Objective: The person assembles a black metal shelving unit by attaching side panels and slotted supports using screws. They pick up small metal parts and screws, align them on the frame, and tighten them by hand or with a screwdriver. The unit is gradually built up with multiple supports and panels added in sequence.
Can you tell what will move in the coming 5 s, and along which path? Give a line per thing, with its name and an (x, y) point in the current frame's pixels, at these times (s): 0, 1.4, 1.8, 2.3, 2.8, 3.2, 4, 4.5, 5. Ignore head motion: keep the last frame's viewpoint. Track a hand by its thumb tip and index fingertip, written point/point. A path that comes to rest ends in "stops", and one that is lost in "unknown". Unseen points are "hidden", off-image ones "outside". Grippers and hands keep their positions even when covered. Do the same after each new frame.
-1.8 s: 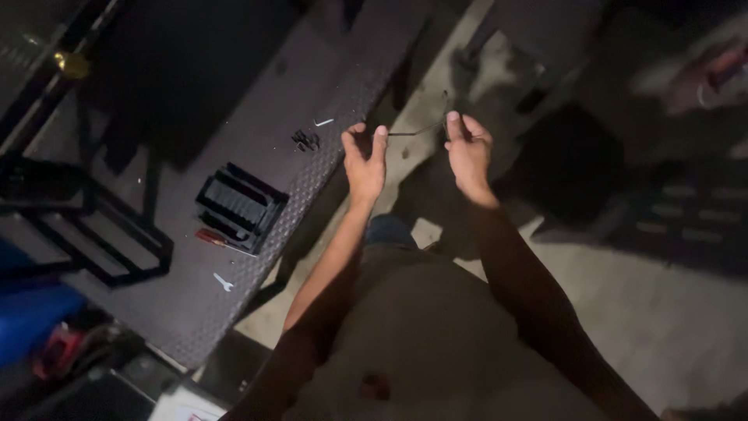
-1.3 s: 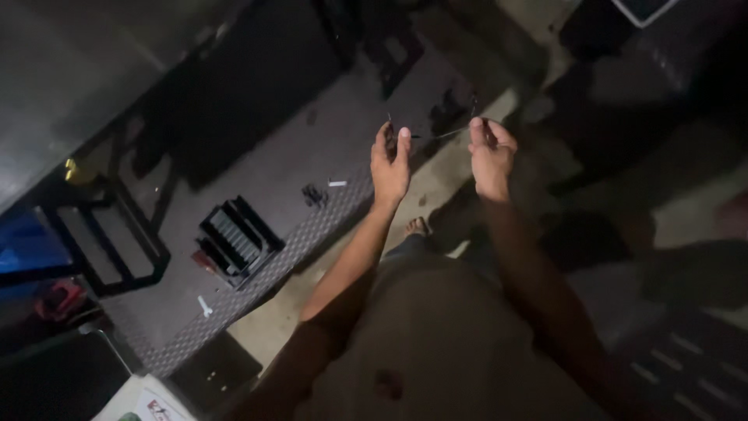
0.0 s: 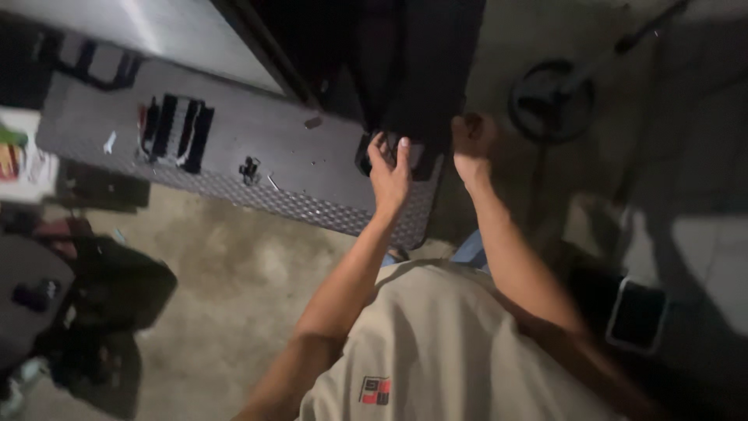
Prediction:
thin black metal bracket: (428, 140) (413, 83) (404, 78) (402, 83) (400, 89) (399, 90) (398, 90) (398, 88) (390, 101)
left hand: (405, 139)/(382, 130) (406, 97)/(393, 109) (399, 95)/(383, 111) (396, 102)/(390, 111) (400, 111)/(399, 118) (401, 113)/(394, 120) (382, 109)/(394, 128) (384, 104)/(394, 126) (390, 139)/(393, 150)
right hand: (457, 120)/(464, 120) (430, 39)/(428, 44) (423, 36)/(419, 42) (416, 46)/(416, 49) (418, 55)/(418, 59) (417, 55)/(415, 58) (401, 47)/(412, 48) (402, 45)/(413, 50) (424, 73)/(425, 82)

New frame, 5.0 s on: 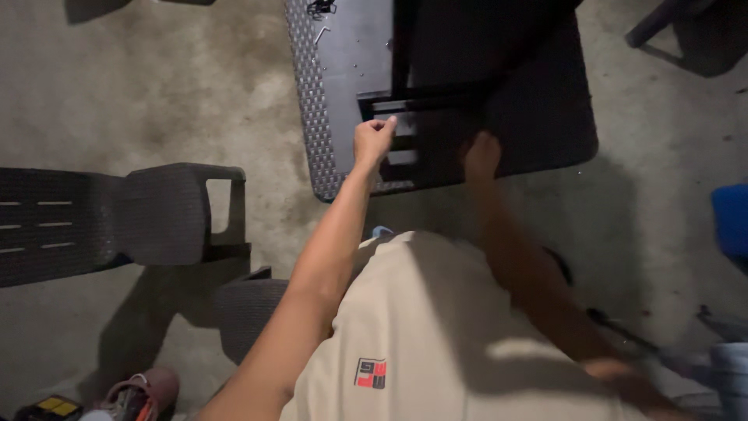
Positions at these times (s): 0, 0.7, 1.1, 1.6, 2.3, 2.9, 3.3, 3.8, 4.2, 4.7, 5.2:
left hand: (394, 118)/(389, 128) (328, 161)/(324, 166) (295, 159)/(293, 163) (242, 106)/(242, 107) (235, 3)/(240, 14) outside outside outside outside outside outside
right hand: (472, 124)/(467, 132) (355, 157)/(358, 160) (323, 154)/(325, 158) (265, 95)/(270, 95) (276, 4)/(281, 11) outside outside outside outside outside outside

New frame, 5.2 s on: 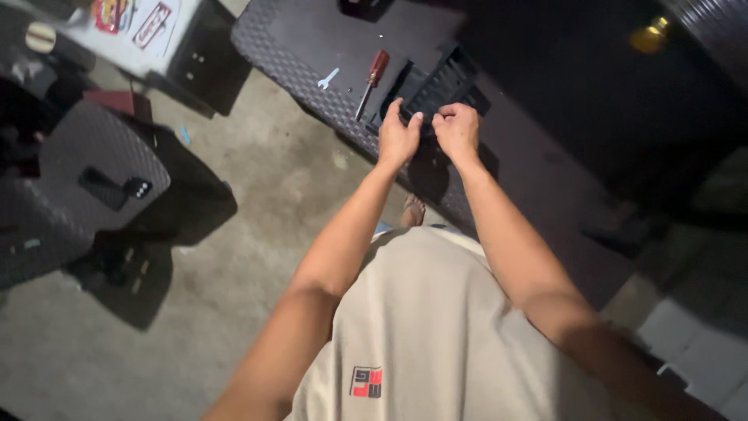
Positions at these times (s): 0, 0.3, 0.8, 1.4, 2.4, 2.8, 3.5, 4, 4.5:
black slotted metal tray: (442, 85) (469, 124) (548, 206) (621, 304) outside outside outside outside outside
left hand: (420, 116)/(399, 99) (434, 137)/(424, 116) (516, 187)/(520, 165) (628, 287)/(628, 254) outside outside outside/(730, 117) outside/(735, 71) outside/(731, 41)
right hand: (437, 115)/(443, 112) (482, 139)/(492, 132) (593, 211)/(612, 203) (656, 320)/(670, 322) outside outside outside outside outside

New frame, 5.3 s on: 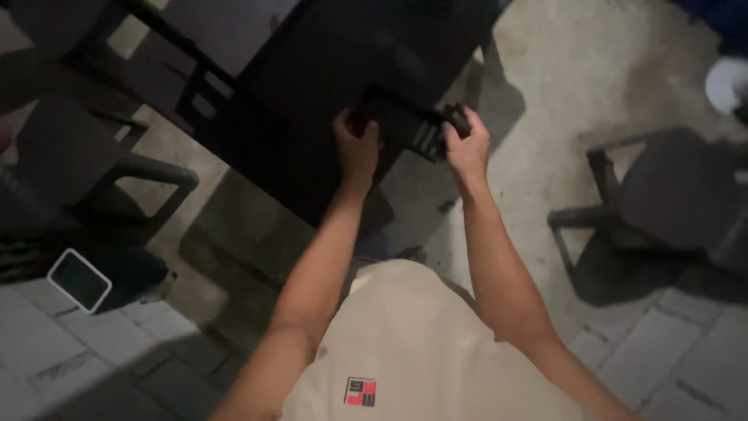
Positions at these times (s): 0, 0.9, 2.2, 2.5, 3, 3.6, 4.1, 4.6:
black slotted metal tray: (406, 122) (393, 3) outside outside (269, 15) (264, 20) stops
left hand: (375, 122)/(350, 107) (369, 10)/outside (288, 16)/(254, 2) (275, 33)/(247, 17) (278, 62)/(257, 53) (272, 71)/(258, 64) (261, 67)/(260, 65) (261, 70)/(264, 72)
right hand: (446, 120)/(459, 102) outside outside outside outside (300, 7)/outside (311, 20)/(291, 5) (309, 19)/(291, 4)

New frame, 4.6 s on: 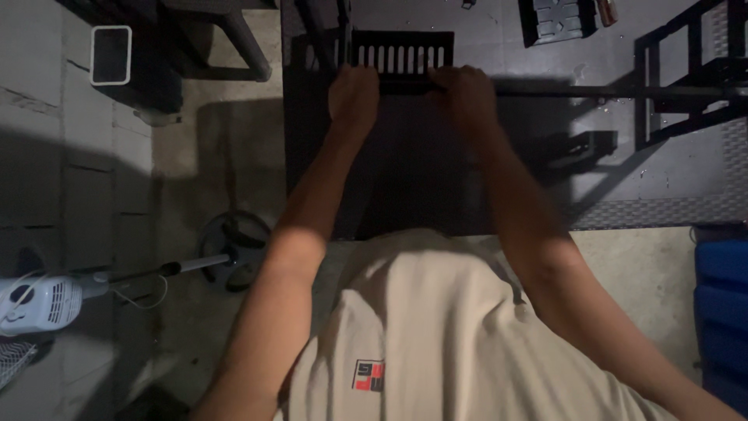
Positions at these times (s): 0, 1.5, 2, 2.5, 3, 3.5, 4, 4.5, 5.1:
black slotted metal tray: (402, 57) (401, 61) (400, 61) (399, 61) (392, 59) (390, 62) (388, 60) (384, 59) (394, 55)
left hand: (366, 81)/(366, 85) (375, 89)/(375, 67) (415, 104)/(426, 82) (437, 85)/(442, 73) (417, 95)/(422, 70) (402, 105)/(400, 73) (373, 105)/(370, 79) (381, 104)/(372, 75) (455, 133)/(451, 110)
right hand: (432, 91)/(431, 69) (433, 92)/(429, 75) (446, 95)/(449, 67) (452, 90)/(449, 81) (448, 78)/(449, 82) (436, 97)/(434, 67) (429, 87)/(423, 75) (425, 82)/(431, 68) (482, 129)/(493, 115)

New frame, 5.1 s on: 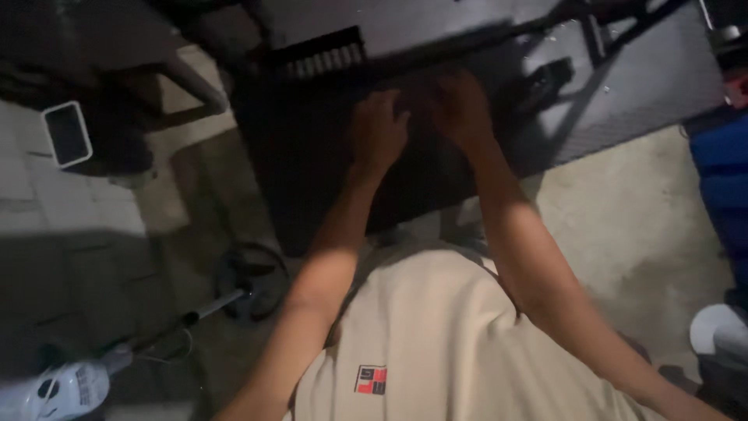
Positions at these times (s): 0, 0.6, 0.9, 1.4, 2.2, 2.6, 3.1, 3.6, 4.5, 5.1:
left hand: (405, 115)/(394, 94) (605, 151)/(608, 119) (677, 137)/(685, 104) outside outside outside outside outside outside outside
right hand: (431, 102)/(438, 85) (626, 151)/(637, 140) (702, 135)/(711, 125) outside outside outside outside outside outside outside

